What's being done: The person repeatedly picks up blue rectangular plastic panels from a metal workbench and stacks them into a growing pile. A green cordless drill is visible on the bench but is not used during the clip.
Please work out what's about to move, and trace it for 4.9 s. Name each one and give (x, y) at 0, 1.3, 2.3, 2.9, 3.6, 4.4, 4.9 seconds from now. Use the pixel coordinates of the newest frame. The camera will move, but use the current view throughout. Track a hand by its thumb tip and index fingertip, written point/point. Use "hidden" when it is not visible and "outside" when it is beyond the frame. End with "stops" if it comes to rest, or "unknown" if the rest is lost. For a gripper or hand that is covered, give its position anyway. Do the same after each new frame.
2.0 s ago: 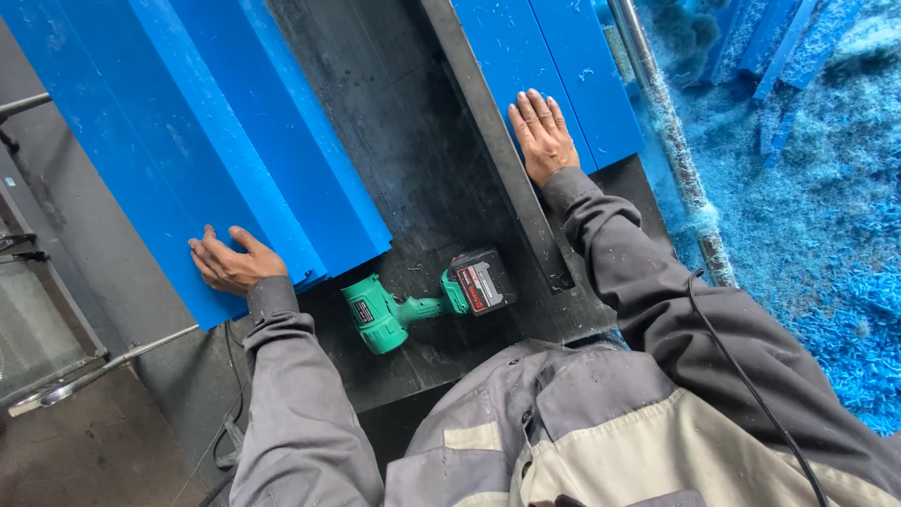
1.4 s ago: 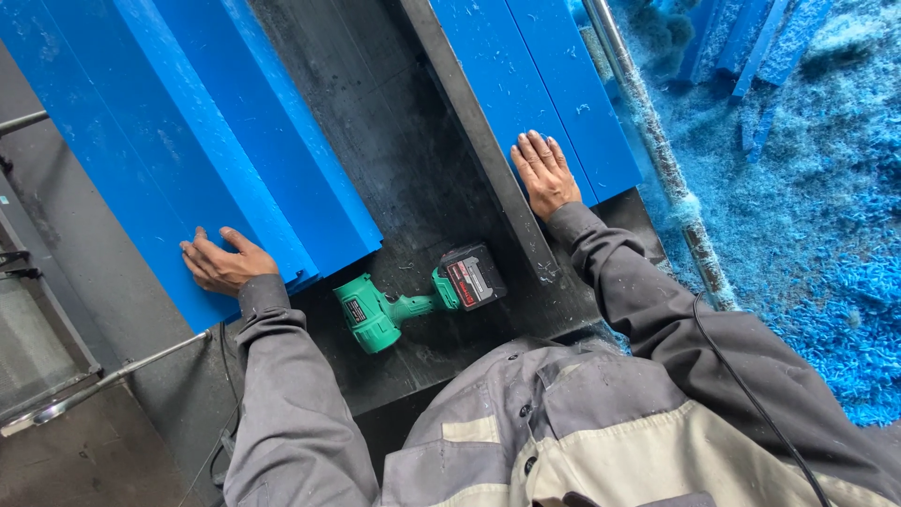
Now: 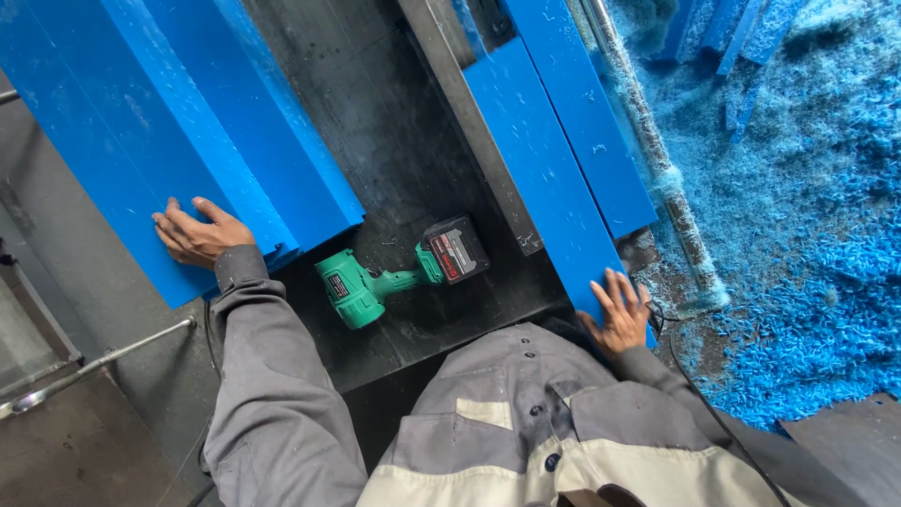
blue plastic panel: (555, 190) (277, 164) (246, 100) stops
narrow blue plastic strip: (581, 92) (581, 92) (583, 51) (789, 72) (764, 28) stops
left hand: (195, 200)/(176, 200) (229, 204)/(203, 210) (209, 196)/(191, 200) (202, 198)/(184, 203) (201, 201)/(185, 204) (201, 194)/(183, 197) (209, 200)/(190, 205)
right hand: (577, 314)/(592, 282) (328, 174)/(347, 138) (602, 169)/(657, 120) (809, 68)/(899, 26) (625, 160)/(638, 142) (561, 210)/(582, 180) (564, 206)/(584, 175)

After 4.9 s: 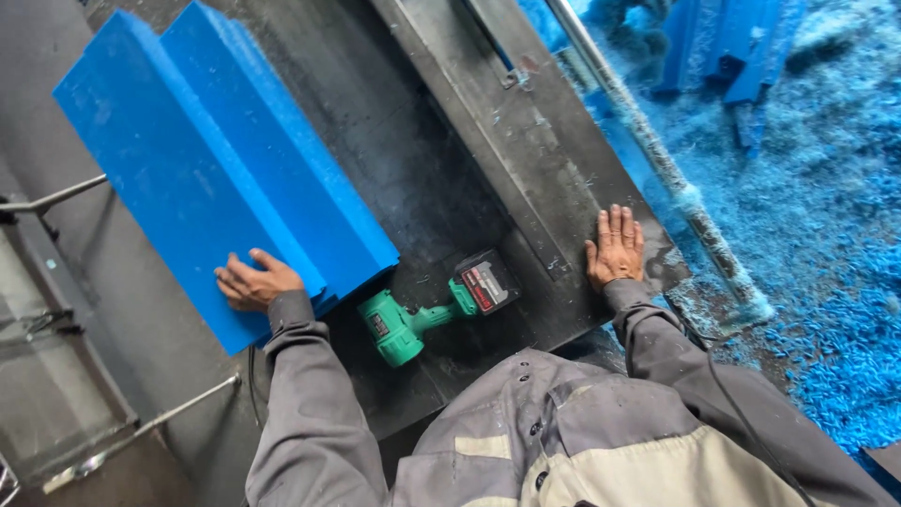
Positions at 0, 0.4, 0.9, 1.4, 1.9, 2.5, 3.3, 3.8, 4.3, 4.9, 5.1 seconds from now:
left hand: (253, 250)/(236, 255) (251, 248)/(233, 253) (249, 245)/(231, 247) (247, 243)/(230, 246) (247, 244)/(229, 248) (247, 243)/(229, 246) (253, 241)/(233, 245) (256, 239)/(237, 242) (260, 238)/(241, 241) stops

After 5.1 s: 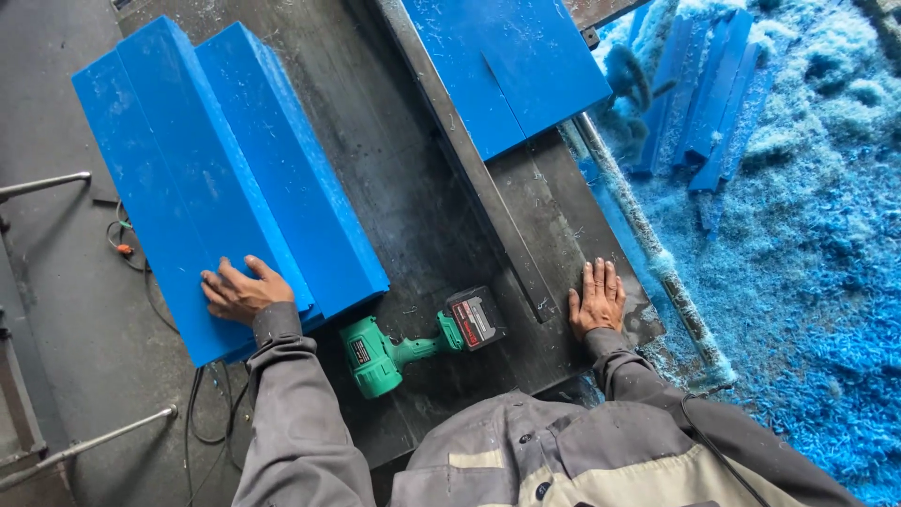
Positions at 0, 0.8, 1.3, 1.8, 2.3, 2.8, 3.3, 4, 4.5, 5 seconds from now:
blue plastic panel: (458, 68) (458, 68) (458, 68) (458, 68) (458, 68) (458, 68) (521, 170) (527, 184) (532, 200) (553, 231)
left hand: (248, 257)/(225, 260) (246, 258)/(226, 261) (243, 260)/(223, 264) (238, 265)/(217, 269) (234, 267)/(213, 269) (235, 264)/(215, 267) (237, 270)/(216, 272) (236, 269)/(215, 272) (230, 273)/(211, 274) (221, 274)/(202, 275)
right hand: (570, 288)/(587, 262) (571, 278)/(588, 252) (572, 279)/(588, 253) (574, 283)/(589, 257) (572, 282)/(588, 256) (571, 267)/(573, 246) (529, 210)/(527, 185) (540, 242)/(536, 219) (551, 270)/(549, 246) (584, 345)/(588, 317)

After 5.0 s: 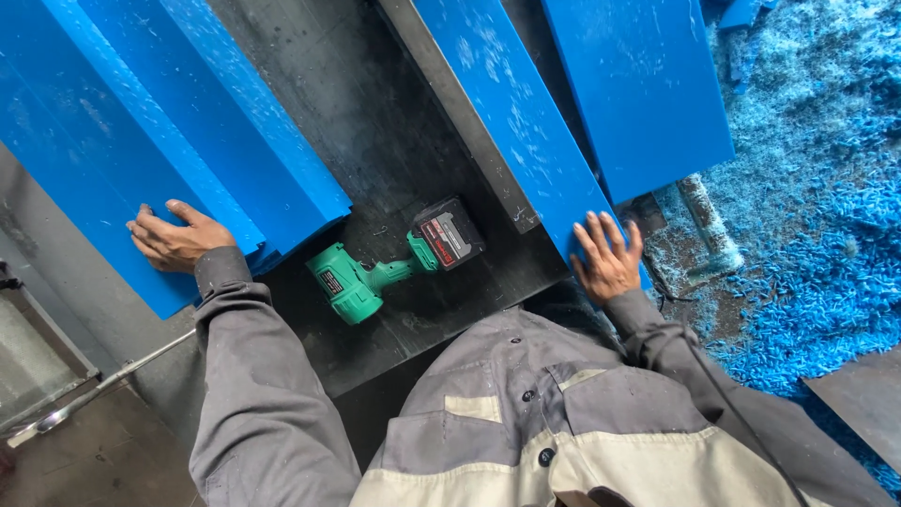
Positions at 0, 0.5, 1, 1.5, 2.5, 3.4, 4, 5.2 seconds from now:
blue plastic panel: (524, 127) (562, 193) (478, 153) (225, 162) (207, 110) stops
green cordless drill: (389, 272) (389, 272) (389, 272) (389, 272) (389, 272) (389, 272) (389, 272) (471, 146)
left hand: (168, 203)/(150, 206) (183, 200)/(159, 203) (209, 199)/(181, 207) (226, 190)/(190, 205) (228, 185)/(187, 197) (211, 185)/(179, 194) stops
right hand: (571, 254)/(576, 224) (619, 276)/(629, 254) (566, 247)/(589, 222) (322, 172)/(308, 136) (441, 165)/(431, 155) (443, 189)/(454, 177) (407, 211)/(395, 195) (466, 100)/(459, 121)

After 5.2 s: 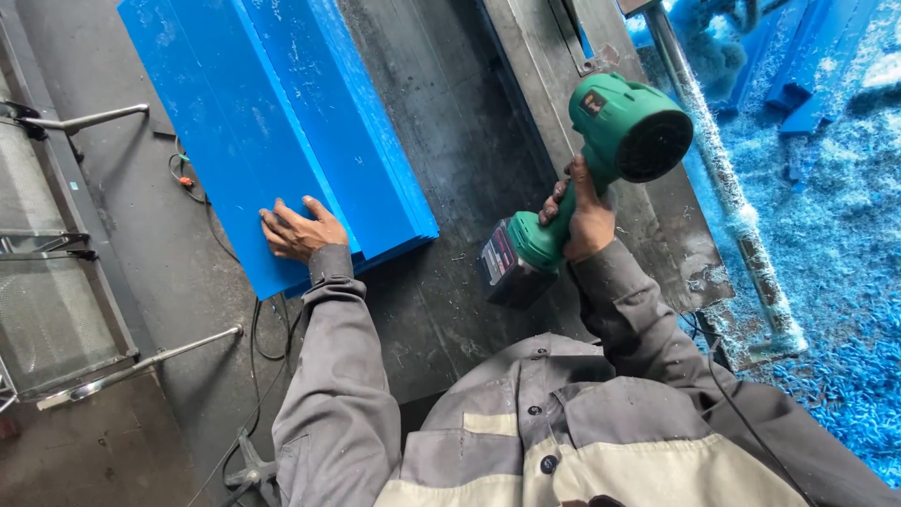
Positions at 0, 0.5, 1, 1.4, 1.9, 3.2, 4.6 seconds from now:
green cordless drill: (577, 197) (493, 285) (461, 304) (448, 288) stops
left hand: (305, 198)/(279, 199) (304, 199)/(280, 201) (300, 194)/(276, 197) (299, 192)/(273, 194) (292, 194)/(267, 196) (285, 191)/(265, 193) (284, 193)/(263, 195)
right hand: (581, 157)/(565, 174) (487, 313)/(478, 263) (451, 305)/(434, 290) (454, 287)/(439, 281) (530, 214)/(529, 206) (532, 201)/(543, 208) (528, 204)/(540, 211)

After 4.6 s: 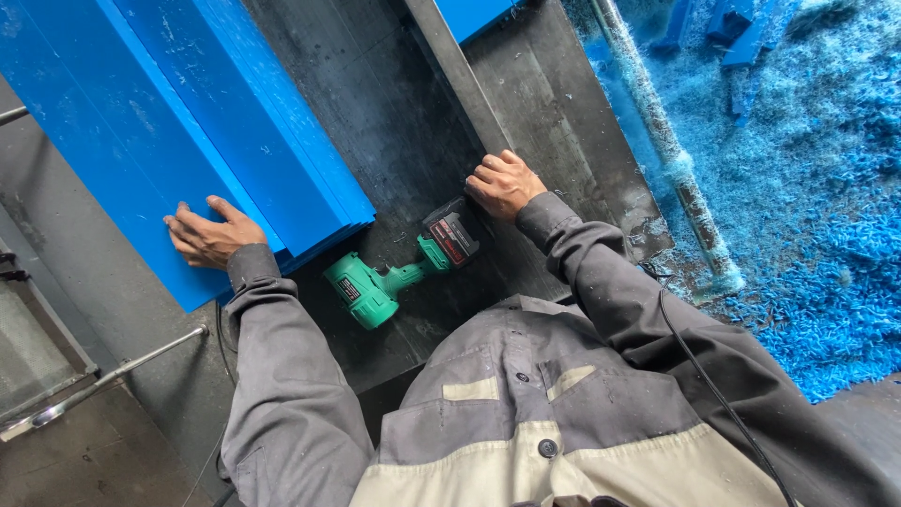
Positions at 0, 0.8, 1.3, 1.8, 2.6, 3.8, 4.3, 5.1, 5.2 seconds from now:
blue plastic panel: (472, 14) (472, 14) (472, 14) (472, 14) (472, 14) (608, 64) (628, 133) (613, 267) (598, 259)
left hand: (211, 199)/(188, 204) (209, 198)/(189, 203) (210, 196)/(189, 201) (210, 197)/(188, 202) (207, 194)/(186, 199) (204, 190)/(182, 193) (201, 193)/(180, 196) (190, 198)/(162, 206) (201, 198)/(176, 203)
right hand: (464, 182)/(480, 187) (464, 185)/(478, 188) (463, 187)/(478, 189) (459, 186)/(476, 186) (461, 182)/(477, 183) (535, 164)/(537, 139) (565, 237)/(573, 206) (665, 330)/(674, 313) (669, 338)/(680, 313)

